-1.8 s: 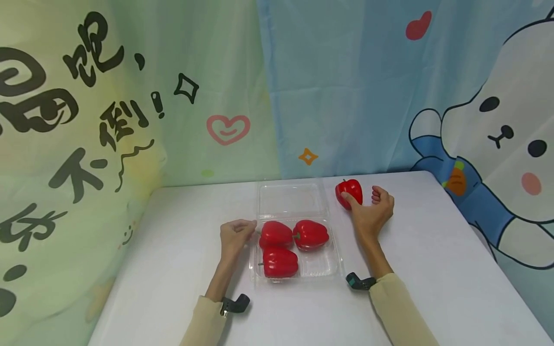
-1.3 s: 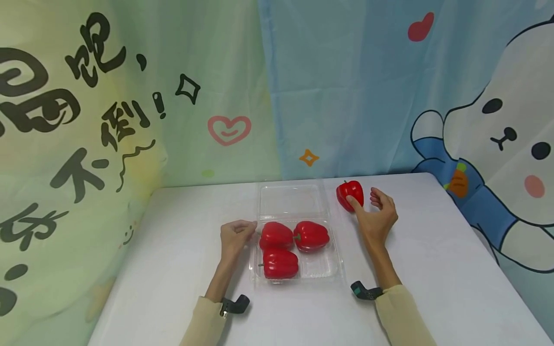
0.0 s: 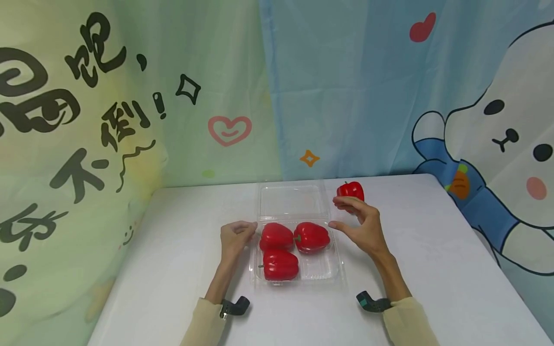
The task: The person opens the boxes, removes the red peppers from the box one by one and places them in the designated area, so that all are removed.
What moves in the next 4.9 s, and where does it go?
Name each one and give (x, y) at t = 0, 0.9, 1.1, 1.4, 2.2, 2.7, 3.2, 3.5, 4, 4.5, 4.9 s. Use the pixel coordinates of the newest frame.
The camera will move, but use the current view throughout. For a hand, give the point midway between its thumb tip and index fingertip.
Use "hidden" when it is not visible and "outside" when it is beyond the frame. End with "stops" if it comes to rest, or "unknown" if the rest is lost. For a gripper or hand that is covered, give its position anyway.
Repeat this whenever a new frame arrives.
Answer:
red bell pepper: (313, 236) (313, 236) (313, 236) (313, 236) (313, 236) (312, 236) (311, 235) (312, 234) (312, 233) (315, 229) (318, 226)
right hand: (338, 209) (324, 223) (322, 226) (319, 228) (316, 233) (314, 233) (314, 234) (314, 234) (314, 233) (317, 229) (319, 224)

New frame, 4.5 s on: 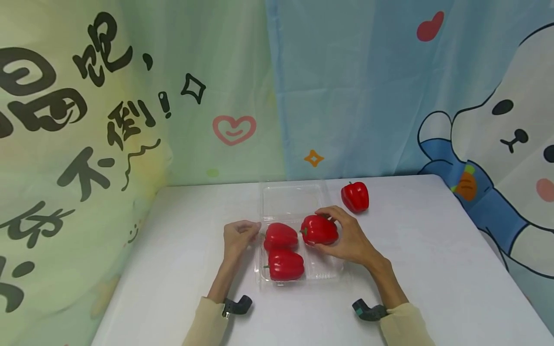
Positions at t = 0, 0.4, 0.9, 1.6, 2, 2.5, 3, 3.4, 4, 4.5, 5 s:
red bell pepper: (319, 230) (322, 227) (328, 222) (332, 219) (336, 218) (337, 218) (338, 217) (340, 217) stops
right hand: (321, 229) (323, 224) (329, 220) (334, 216) (337, 215) (339, 215) (340, 214) (342, 214) stops

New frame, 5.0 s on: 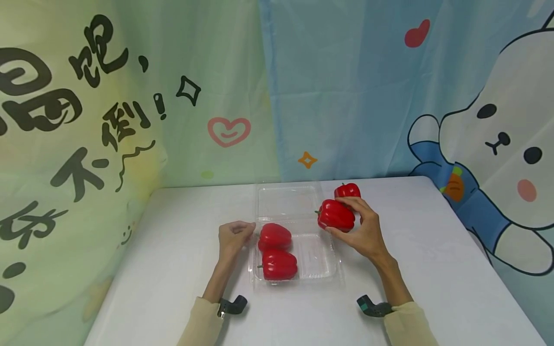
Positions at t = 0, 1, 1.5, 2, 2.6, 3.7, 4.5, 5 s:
red bell pepper: (336, 215) (339, 215) (341, 215) (343, 214) (345, 214) (349, 212) (353, 211) (356, 210)
right hand: (338, 212) (341, 212) (343, 212) (345, 211) (347, 211) (352, 208) (356, 207) (359, 206)

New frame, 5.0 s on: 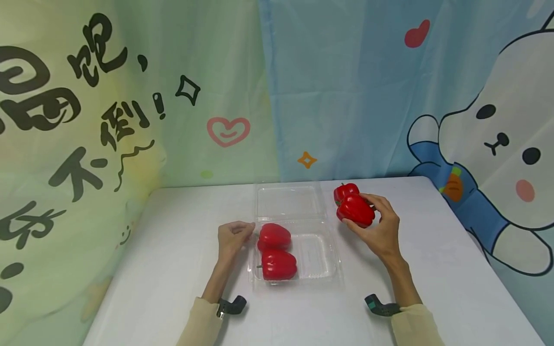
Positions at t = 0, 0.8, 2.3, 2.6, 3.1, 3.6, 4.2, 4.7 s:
red bell pepper: (356, 210) (360, 209) (377, 208) (382, 207) (384, 209) (385, 207) (384, 205) (383, 202)
right hand: (358, 206) (362, 205) (379, 202) (386, 201) (390, 202) (389, 202) (389, 200) (388, 197)

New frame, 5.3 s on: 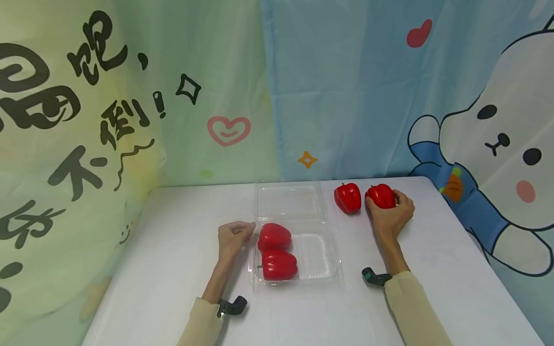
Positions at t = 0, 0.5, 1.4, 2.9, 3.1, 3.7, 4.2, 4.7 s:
right hand: (386, 193) (385, 192) (383, 192) (387, 187) (377, 188) (347, 197) (326, 212) (304, 236)

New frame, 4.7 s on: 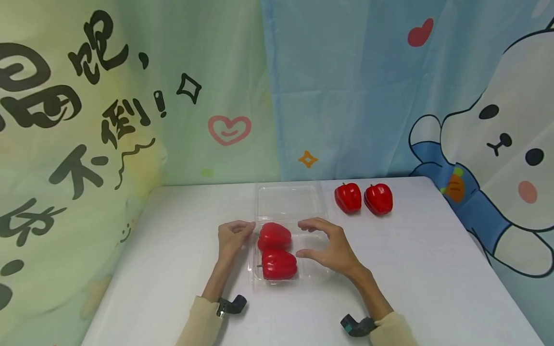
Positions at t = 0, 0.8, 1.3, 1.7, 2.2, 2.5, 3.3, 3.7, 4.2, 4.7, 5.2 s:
red bell pepper: (280, 264) (280, 264) (280, 264) (279, 265) (279, 265) (279, 265) (280, 264) (282, 263) (283, 262) (284, 260) (286, 255)
right hand: (304, 235) (288, 255) (284, 259) (284, 260) (284, 260) (283, 261) (284, 260) (284, 259) (285, 256) (287, 254) (291, 248)

